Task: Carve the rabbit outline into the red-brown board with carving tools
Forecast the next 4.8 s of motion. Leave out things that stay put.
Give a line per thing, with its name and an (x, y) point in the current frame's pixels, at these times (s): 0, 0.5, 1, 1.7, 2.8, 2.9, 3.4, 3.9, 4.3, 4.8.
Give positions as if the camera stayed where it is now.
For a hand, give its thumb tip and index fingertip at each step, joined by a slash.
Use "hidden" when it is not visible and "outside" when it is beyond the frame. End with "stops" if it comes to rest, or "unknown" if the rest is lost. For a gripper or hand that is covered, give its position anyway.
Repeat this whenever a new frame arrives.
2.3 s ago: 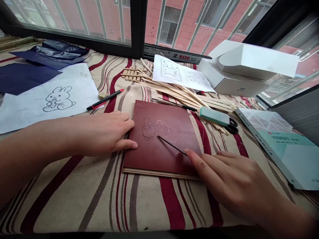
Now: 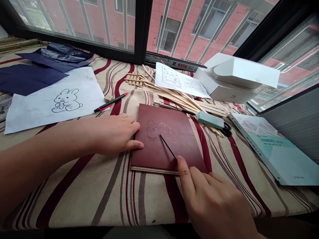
flat-bladed dark carving knife: (178, 161) (178, 160) (193, 136) (191, 143) (188, 145) stops
right hand: (195, 178)/(179, 156) (196, 177)/(179, 156) (204, 144)/(190, 136) (202, 147)/(187, 142) (198, 150)/(186, 143) (198, 149)/(186, 142) (197, 149)/(186, 142) (198, 149)/(184, 142) (198, 149)/(182, 141) (198, 149)/(185, 142)

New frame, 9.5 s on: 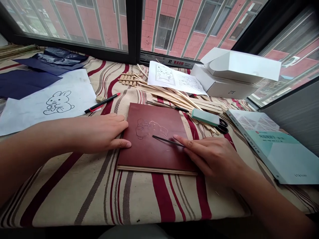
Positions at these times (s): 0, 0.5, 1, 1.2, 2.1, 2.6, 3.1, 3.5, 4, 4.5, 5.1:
flat-bladed dark carving knife: (179, 145) (174, 145) (171, 149) (169, 148) (161, 152) (160, 155) (159, 155) (159, 157) (159, 157) (160, 155) (160, 154)
right hand: (185, 148)/(172, 137) (185, 152)/(168, 142) (189, 159)/(166, 146) (188, 160)/(165, 146) (181, 170)/(161, 146) (180, 180)/(159, 150) (181, 179)/(159, 148) stops

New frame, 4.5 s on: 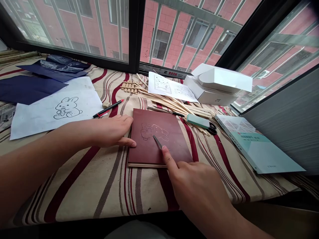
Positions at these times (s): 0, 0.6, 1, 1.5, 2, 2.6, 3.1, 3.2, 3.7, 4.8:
flat-bladed dark carving knife: (165, 153) (164, 152) (163, 151) (170, 144) (165, 109) (173, 114) stops
thin pointed black-handled carving tool: (166, 111) (166, 111) (166, 111) (166, 111) (166, 111) (190, 92) (155, 111) (153, 112) (153, 115) (153, 117)
left hand: (134, 145)/(128, 132) (135, 144)/(128, 132) (135, 144)/(127, 133) (135, 144)/(127, 133) (133, 143)/(127, 131) (135, 144)/(128, 132) (137, 144)/(130, 132) (136, 145)/(129, 132) (139, 140)/(132, 129) (139, 145)/(131, 131)
right hand: (182, 173)/(161, 148) (183, 173)/(161, 147) (180, 170)/(159, 146) (179, 150)/(163, 132) (168, 112)/(160, 106) (197, 89)/(194, 84) (153, 80)/(154, 96) (151, 83)/(153, 100) (149, 90)/(152, 101) (148, 89)/(151, 101)

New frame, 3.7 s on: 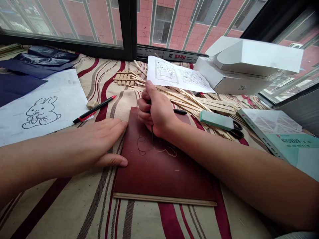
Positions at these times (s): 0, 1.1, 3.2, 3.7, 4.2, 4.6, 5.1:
thin pointed black-handled carving tool: (152, 116) (152, 119) (139, 117) (130, 116) (131, 114) (137, 115) (143, 117)
left hand: (128, 159)/(126, 135) (132, 161)/(125, 137) (129, 157)/(123, 137) (126, 157)/(121, 140) (125, 156)/(121, 137) (126, 156)/(122, 138) (128, 157)/(129, 126)
right hand: (144, 81)/(148, 98) (142, 80)/(146, 98) (118, 79)/(135, 106) (92, 93)/(119, 120) (91, 99)/(120, 118) (107, 88)/(128, 116) (126, 82)/(138, 105)

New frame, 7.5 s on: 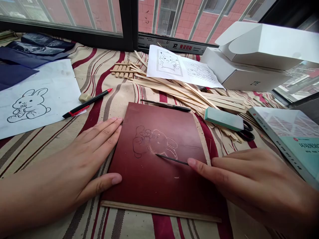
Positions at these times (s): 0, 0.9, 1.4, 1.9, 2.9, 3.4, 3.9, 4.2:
thin pointed black-handled carving tool: hidden (196, 174) (193, 172) (191, 175) (199, 164) (198, 161) (197, 159) (198, 169)

